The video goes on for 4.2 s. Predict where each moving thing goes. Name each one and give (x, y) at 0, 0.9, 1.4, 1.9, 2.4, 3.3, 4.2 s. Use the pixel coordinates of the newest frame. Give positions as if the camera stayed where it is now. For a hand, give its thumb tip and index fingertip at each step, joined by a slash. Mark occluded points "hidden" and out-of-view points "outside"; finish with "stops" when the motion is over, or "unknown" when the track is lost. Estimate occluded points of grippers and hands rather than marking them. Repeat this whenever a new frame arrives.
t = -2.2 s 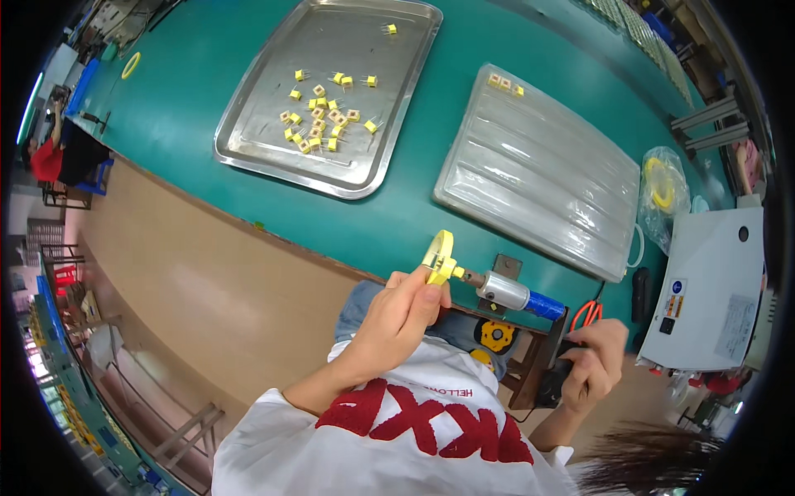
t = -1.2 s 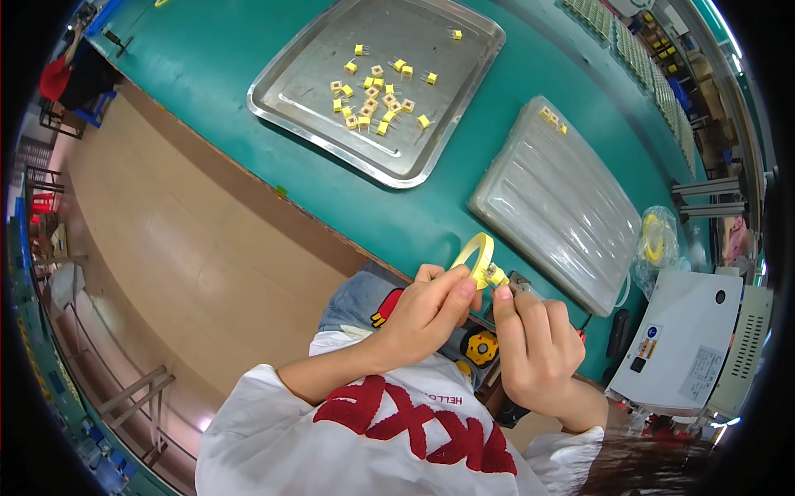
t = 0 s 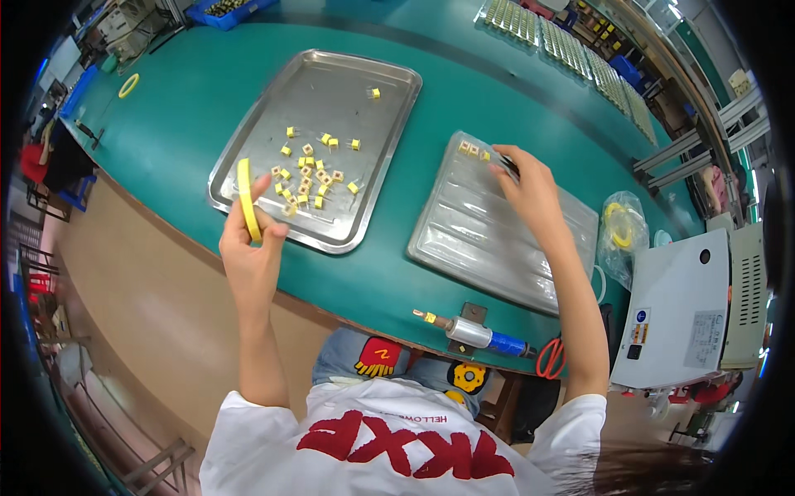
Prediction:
yellow tape roll: (248, 201) (383, 355) (381, 364) (370, 360) (371, 360) (384, 346) (409, 364)
black thread snips: (509, 166) (491, 386) (487, 379) (484, 378) (487, 378) (477, 382) (505, 402)
small yellow pinned transformer: (486, 155) (440, 400) (450, 391) (443, 388) (446, 385) (450, 378) (440, 409)
left hand: (283, 219)/(263, 192) (438, 408)/(443, 388) (441, 396)/(451, 379) (434, 388)/(444, 376) (430, 389)/(443, 376) (439, 391)/(450, 363) (436, 417)/(440, 398)
right hand: (499, 166)/(503, 152) (456, 405)/(448, 386) (451, 397)/(447, 383) (454, 387)/(446, 377) (449, 396)/(447, 378) (450, 392)/(457, 369) (455, 415)/(455, 399)

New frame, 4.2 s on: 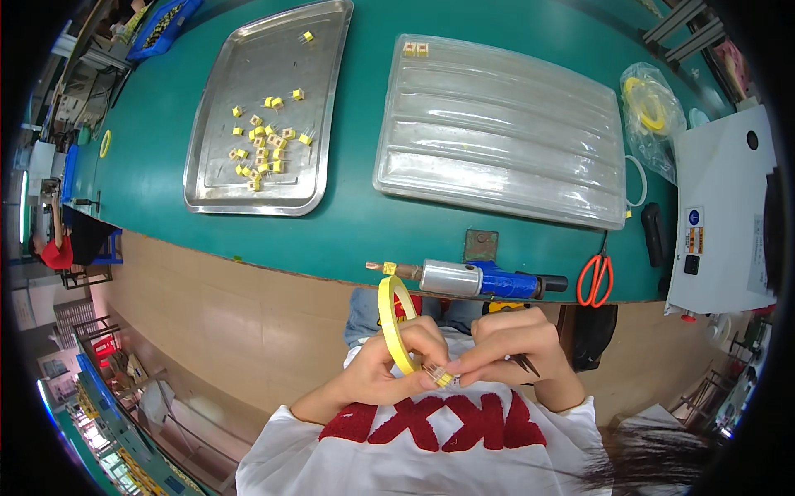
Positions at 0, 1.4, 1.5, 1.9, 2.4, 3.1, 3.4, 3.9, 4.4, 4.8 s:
yellow tape roll: (399, 325) (362, 327) (361, 324) (361, 334) (356, 336) (363, 318) (350, 316) (307, 264) (322, 257) (323, 246)
black thread snips: (523, 363) (499, 355) (505, 359) (499, 352) (496, 350) (492, 350) (483, 346) (479, 340) hidden hidden
small yellow pinned transformer: (441, 377) (443, 367) (439, 368) (446, 363) (445, 358) (426, 361) (421, 355) (365, 266) (371, 265) (384, 265)
left hand: (440, 386)/(443, 361) (442, 360)/(440, 351) (442, 368)/(437, 351) (439, 358)/(440, 352) (441, 354)/(438, 350) (432, 360)/(424, 349) (424, 353)/(416, 344) (373, 273)/(363, 259) (382, 271)/(377, 252) (397, 270)/(385, 248)
right hand: (461, 383)/(454, 366) (455, 378)/(450, 348) (454, 381)/(448, 349) (450, 378)/(451, 346) (452, 371)/(454, 345) (444, 375)/(437, 347) (434, 365)/(428, 341) (436, 349)/(429, 316) (464, 339)/(448, 321) (463, 360)/(470, 326)

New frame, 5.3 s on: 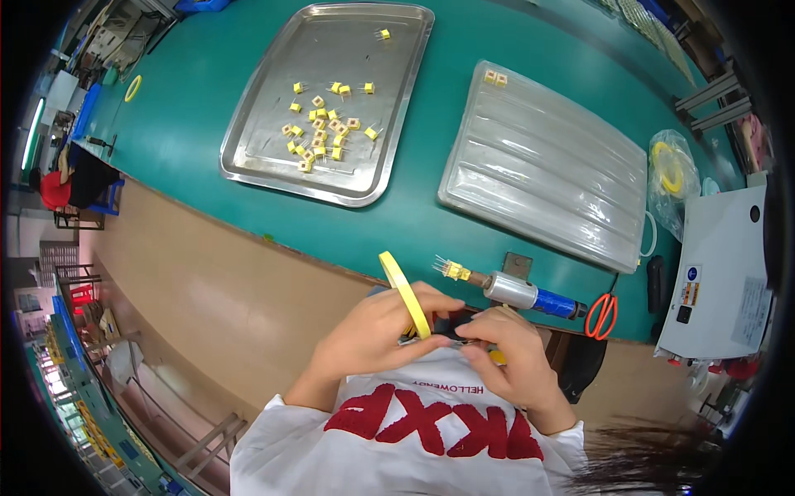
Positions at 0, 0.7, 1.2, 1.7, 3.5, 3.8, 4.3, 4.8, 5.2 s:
yellow tape roll: (405, 295) (416, 309) (412, 308) (412, 307) (418, 313) (417, 311) (420, 313) (428, 325) (422, 324)
black thread snips: hidden hidden hidden hidden (490, 360) (489, 361) (496, 354) (484, 379) (484, 354)
left hand: (443, 339)/(454, 300) (446, 352)/(453, 327) (443, 342)/(457, 317) (442, 339)/(453, 316) (446, 348)/(457, 332) (446, 347)/(459, 331) (444, 354)/(459, 336) (446, 367)/(457, 346) (448, 369)/(450, 349)
right hand: (466, 346)/(469, 327) (443, 355)/(460, 333) (453, 346)/(464, 334) (453, 344)/(465, 333) (457, 349)/(460, 341) (459, 343)/(466, 338) (459, 348)/(472, 336) (465, 362)/(471, 357) (455, 361)/(463, 332)

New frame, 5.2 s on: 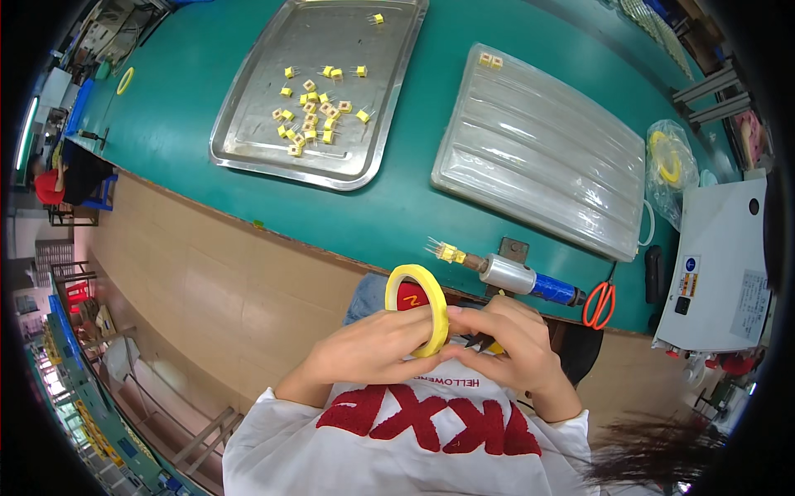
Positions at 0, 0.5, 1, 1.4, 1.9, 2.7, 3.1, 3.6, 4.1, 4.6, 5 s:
yellow tape roll: (416, 311) (425, 313) (432, 275) (435, 269) (435, 262) (439, 265) (437, 263) (438, 258) (438, 256) (440, 255) (427, 277)
black thread snips: (481, 342) (467, 349) (484, 228) (488, 223) (491, 188) (501, 274) (483, 266) (487, 241) (470, 262) (490, 256) (578, 284)
left hand: (444, 358)/(446, 337) (442, 361)/(441, 332) (440, 299)/(451, 318) (446, 290)/(453, 313) (444, 285)/(455, 303) (447, 296)/(435, 305) (445, 293)/(441, 305) (445, 286)/(453, 304) (442, 276)/(452, 297) (439, 269)/(454, 294) (420, 316)/(435, 315)
right hand: (450, 350)/(459, 319) (455, 347)/(457, 338) (473, 249)/(480, 236) (473, 248)/(478, 237) (470, 240)/(475, 237) (487, 289)/(470, 254) (473, 291)/(453, 256) (464, 276)/(454, 260) (462, 274)/(462, 255) (482, 260)/(466, 242) (584, 289)/(589, 268)

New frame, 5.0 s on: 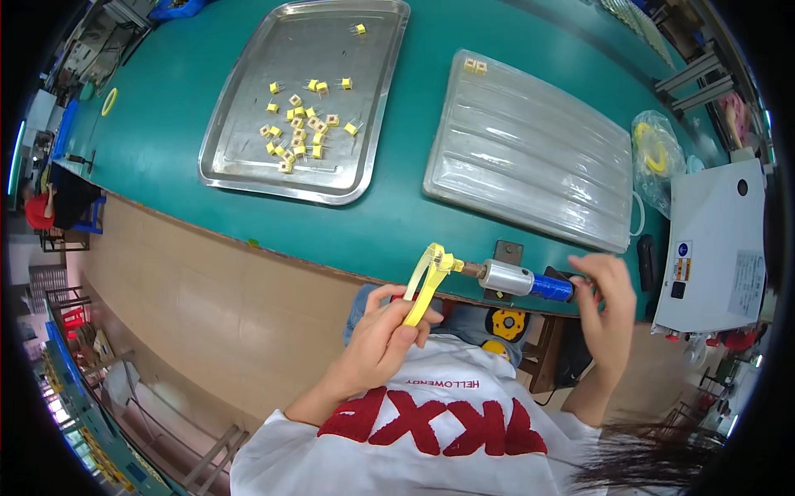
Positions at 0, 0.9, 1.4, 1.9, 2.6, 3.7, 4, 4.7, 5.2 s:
yellow tape roll: (424, 285) (421, 277) (424, 273) (433, 252) (439, 251) (423, 253) (391, 226) (225, 168) (409, 303)
black thread snips: (571, 279) (581, 323) (580, 330) (598, 348) hidden hidden (532, 292) (534, 94) (544, 273)
small yellow pinned transformer: (481, 67) (481, 67) (481, 67) (481, 67) (481, 67) (481, 67) (481, 67) (481, 67) (480, 276)
blue and silver hand-crank winder: (524, 283) (503, 275) (507, 279) (512, 284) (521, 283) stops
left hand: (420, 323)/(434, 321) (415, 311)/(429, 313) (423, 309)/(430, 313) (425, 282)/(439, 292) (440, 273)/(466, 271) (438, 283)/(445, 295) (438, 264)/(431, 240) (300, 176)/(254, 148) (412, 356)/(436, 320)
right hand: (578, 284)/(582, 263) (557, 334)/(572, 313) (564, 343)/(582, 322) (563, 356)/(580, 334) (592, 279)/(617, 260) (496, 288)/(488, 273) (527, 299)/(529, 271) (517, 95)/(522, 62) (501, 274)/(493, 244)

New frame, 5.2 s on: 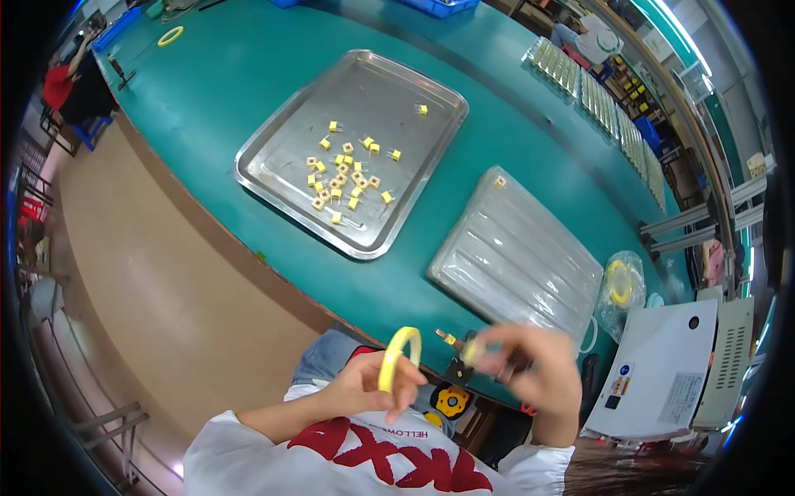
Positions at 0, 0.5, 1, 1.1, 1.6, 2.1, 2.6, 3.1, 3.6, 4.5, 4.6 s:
yellow tape roll: (400, 360) (416, 376) (403, 368) (403, 367) (387, 363) (381, 363) (393, 355) (383, 351) (376, 354) (410, 372) (411, 373)
black thread snips: (517, 363) (475, 425) (458, 413) (456, 413) (459, 404) (455, 404) (454, 406) (452, 400) (449, 402) (477, 426) (478, 424)
small yellow pinned transformer: (471, 353) (431, 415) (416, 412) (417, 411) (422, 407) (422, 404) (415, 405) (419, 398) (417, 396) (421, 415) (421, 415)
left hand: (391, 404)/(416, 380) (423, 424)/(436, 400) (412, 425)/(424, 406) (414, 425)/(426, 407) (414, 406)/(426, 396) (414, 400)/(427, 395) (417, 412)/(419, 396) (413, 401)/(419, 385) (407, 400)/(417, 382) (420, 422)/(422, 409) (420, 424)/(422, 411)
right hand: (482, 357)/(486, 333) (443, 416)/(446, 383) (427, 415)/(419, 403) (426, 414)/(419, 404) (426, 408)/(421, 397) (429, 402)/(421, 395) (417, 414)/(414, 392) (418, 407)/(415, 393) (415, 406)/(414, 388) (427, 427)/(432, 408) (429, 427)/(432, 409)

